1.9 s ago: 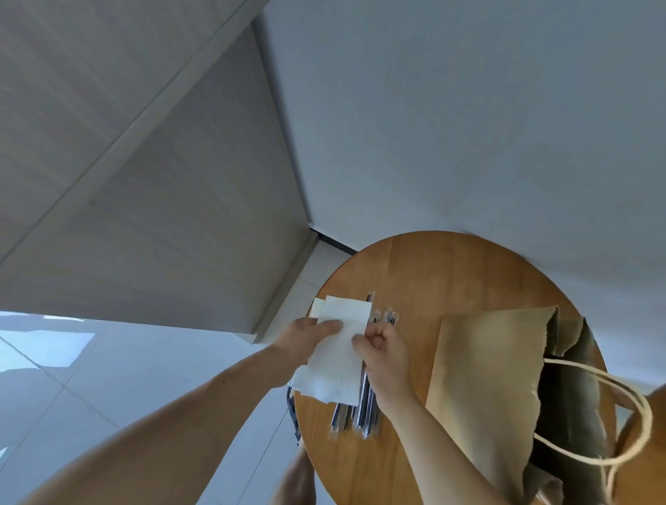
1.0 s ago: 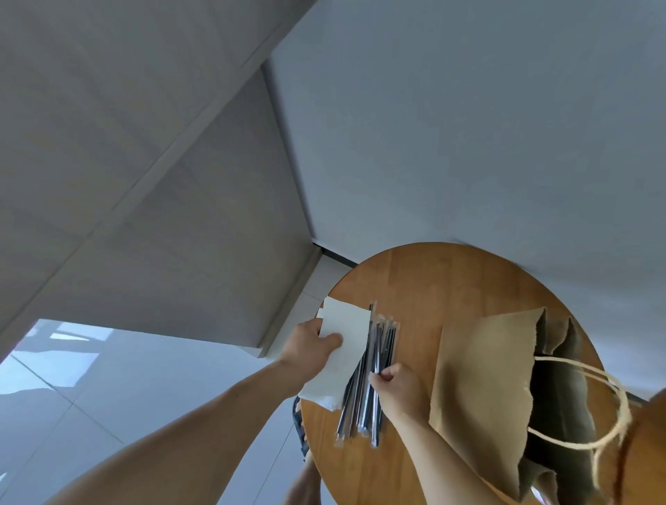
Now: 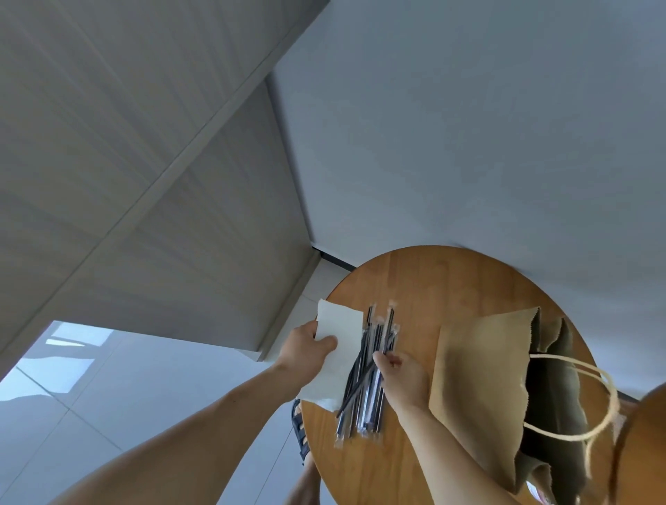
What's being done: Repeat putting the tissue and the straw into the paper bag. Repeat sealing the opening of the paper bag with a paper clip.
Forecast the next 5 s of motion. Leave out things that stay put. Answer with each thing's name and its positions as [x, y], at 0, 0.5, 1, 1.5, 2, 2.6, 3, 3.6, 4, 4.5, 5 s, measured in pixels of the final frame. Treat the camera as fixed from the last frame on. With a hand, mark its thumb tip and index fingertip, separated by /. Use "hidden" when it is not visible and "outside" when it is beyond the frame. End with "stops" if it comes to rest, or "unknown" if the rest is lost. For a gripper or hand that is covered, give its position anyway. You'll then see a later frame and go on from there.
white tissue: [337, 354] [393, 319] [533, 315] outside [643, 273] [511, 411] [478, 414] [511, 430] hidden hidden hidden
wrapped black straw: [366, 373] [405, 316] [538, 318] outside [645, 277] [517, 410] [491, 409] [523, 427] hidden hidden hidden
brown paper bag: [505, 401] [505, 401] [505, 401] [505, 401] [505, 410] [519, 412] [511, 395] [507, 410] [511, 408] [523, 417] [506, 404]
left hand: [331, 334]/[335, 334] [392, 296]/[392, 308] [521, 270]/[518, 269] outside/[651, 269] [544, 425]/[488, 382] [476, 387]/[475, 412] [464, 387]/[459, 409] [482, 392]/[472, 407] [549, 475]/[526, 408] [516, 426]/[520, 445] [495, 385]/[495, 407]
right hand: [375, 351]/[377, 360] [389, 304]/[402, 310] [506, 311]/[511, 281] [638, 338]/[628, 296] [606, 277]/[614, 275] [516, 410]/[508, 404] [489, 387]/[485, 389] [544, 349]/[549, 334] [605, 367]/[569, 403] [601, 389]/[564, 400] [587, 399]/[578, 370]

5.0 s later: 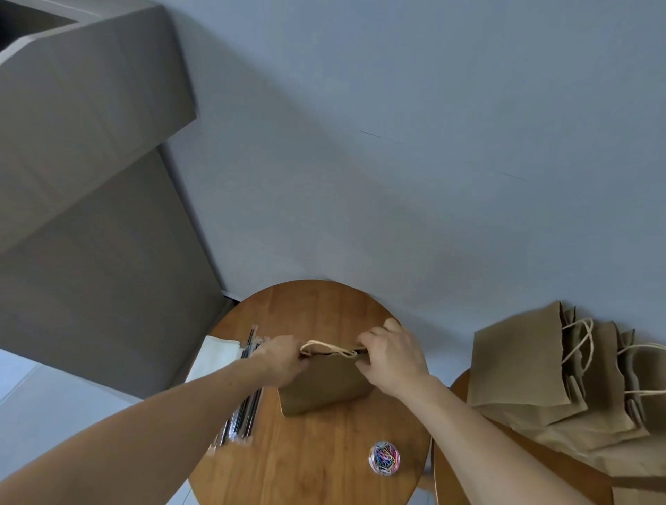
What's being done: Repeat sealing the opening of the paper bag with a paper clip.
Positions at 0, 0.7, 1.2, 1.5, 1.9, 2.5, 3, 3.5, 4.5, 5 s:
brown paper bag: [326, 378] [340, 370] [346, 368] [347, 368] [347, 369] [348, 370] [349, 370] [338, 372] stops
red paper clip: hidden hidden hidden hidden hidden hidden hidden [349, 373] [335, 337] [335, 343]
left hand: [306, 356]/[299, 367] [327, 340]/[330, 343] [326, 339]/[316, 348] [325, 341]/[313, 351] [326, 341]/[324, 346] [327, 343]/[329, 345] [327, 343]/[328, 345] [327, 344]/[326, 352] [330, 339]/[333, 341] [328, 341]/[327, 347]
right hand: [357, 355]/[357, 339] [415, 338]/[412, 335] [389, 450]/[388, 457] [391, 458]/[387, 456] [383, 452]/[386, 450] [380, 457]/[386, 452] [384, 455]/[390, 459] [344, 378]/[350, 368] [340, 336]/[333, 334] [335, 340]/[335, 339]

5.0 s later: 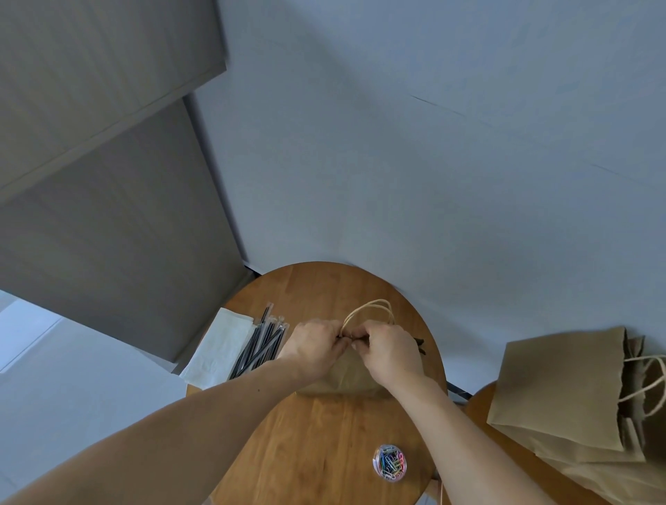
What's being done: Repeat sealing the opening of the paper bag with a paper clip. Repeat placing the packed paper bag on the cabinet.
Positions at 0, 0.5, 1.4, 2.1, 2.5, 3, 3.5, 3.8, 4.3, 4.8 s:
brown paper bag: [350, 367] [349, 365] [351, 369] [270, 313] outside hidden hidden outside outside outside
red paper clip: [352, 338] [352, 340] [351, 346] [246, 258] outside hidden hidden hidden outside outside
left hand: [345, 336]/[343, 342] [344, 336]/[346, 338] [302, 352]/[309, 350] [158, 287]/[171, 295] unknown
right hand: [353, 335]/[352, 334] [353, 337]/[357, 335] [400, 361]/[400, 359] [342, 264]/[341, 277] outside unknown

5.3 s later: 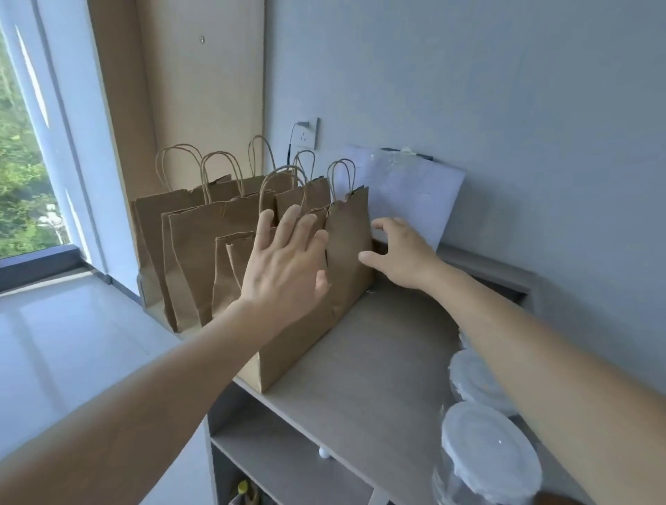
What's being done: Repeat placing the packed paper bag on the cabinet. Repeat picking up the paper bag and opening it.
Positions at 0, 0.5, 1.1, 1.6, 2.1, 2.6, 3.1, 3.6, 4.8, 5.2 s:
left hand: [313, 279]/[309, 244] outside/[651, 332] outside outside outside outside outside outside outside outside
right hand: [361, 252]/[373, 222] outside outside outside unknown

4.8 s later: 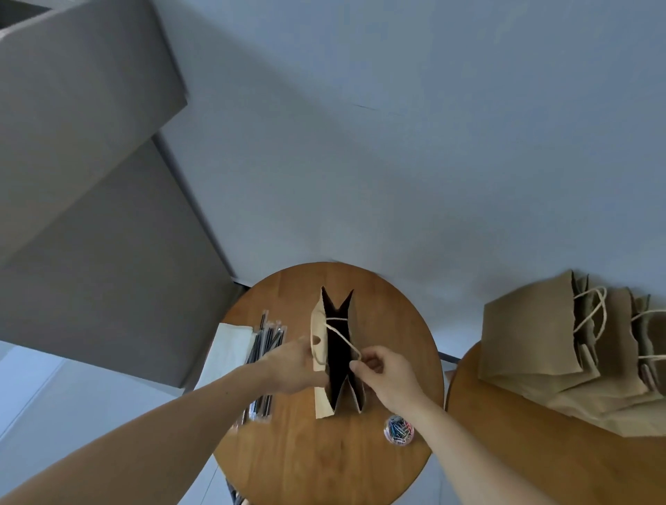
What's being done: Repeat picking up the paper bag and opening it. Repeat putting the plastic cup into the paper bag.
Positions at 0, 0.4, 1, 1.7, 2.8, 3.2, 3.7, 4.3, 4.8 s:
brown paper bag: [337, 354] [333, 338] [345, 345] [286, 331] stops
clear lidded plastic cup: hidden hidden hidden hidden outside outside outside outside [320, 228]
left hand: [333, 378]/[319, 345] [339, 341]/[326, 339] [316, 324]/[310, 334] [326, 372]/[316, 322] outside outside outside outside [263, 198]/[266, 157]
right hand: [350, 365]/[355, 357] [349, 347]/[355, 348] [372, 355]/[379, 343] [356, 366]/[368, 330] outside outside outside outside [289, 237]/[305, 164]

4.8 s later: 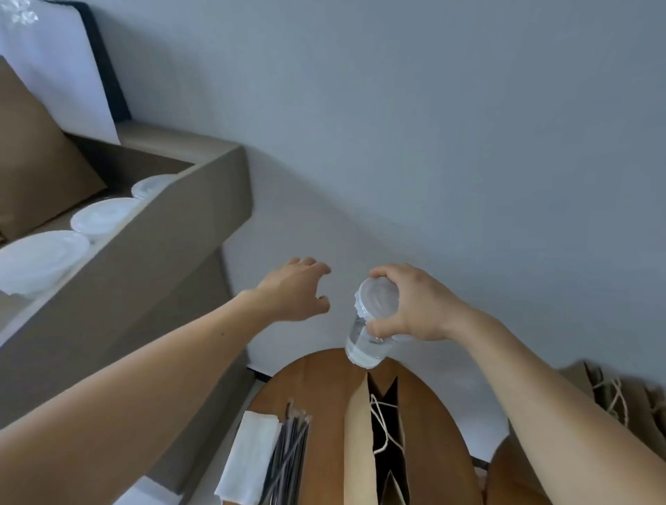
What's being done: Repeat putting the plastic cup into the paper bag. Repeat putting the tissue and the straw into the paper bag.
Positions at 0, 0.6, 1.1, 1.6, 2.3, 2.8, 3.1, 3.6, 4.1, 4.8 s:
brown paper bag: [376, 443] [389, 445] [392, 446] [379, 435] [388, 448] [383, 454] [381, 455] [384, 453] [384, 457] [368, 453]
clear lidded plastic cup: [374, 321] [386, 362] [400, 389] [385, 440] [366, 453] [364, 456] [367, 456] [375, 457] [375, 457] hidden
left hand: [328, 295]/[328, 263] [387, 452]/[360, 432] [353, 424]/[351, 433] [348, 428]/[344, 437] [354, 437]/[352, 442] [342, 438]/[342, 447] [344, 443]/[342, 453] [363, 448]/[350, 443] [356, 469]/[353, 432] [248, 395]/[245, 388]
right hand: [365, 329]/[367, 272] [379, 372]/[390, 324] [398, 411]/[390, 350] [396, 475]/[365, 408] [368, 464]/[368, 426] [364, 473]/[365, 429] [358, 474]/[357, 433] [373, 429]/[399, 440] [407, 409]/[414, 411] [275, 380]/[278, 388]

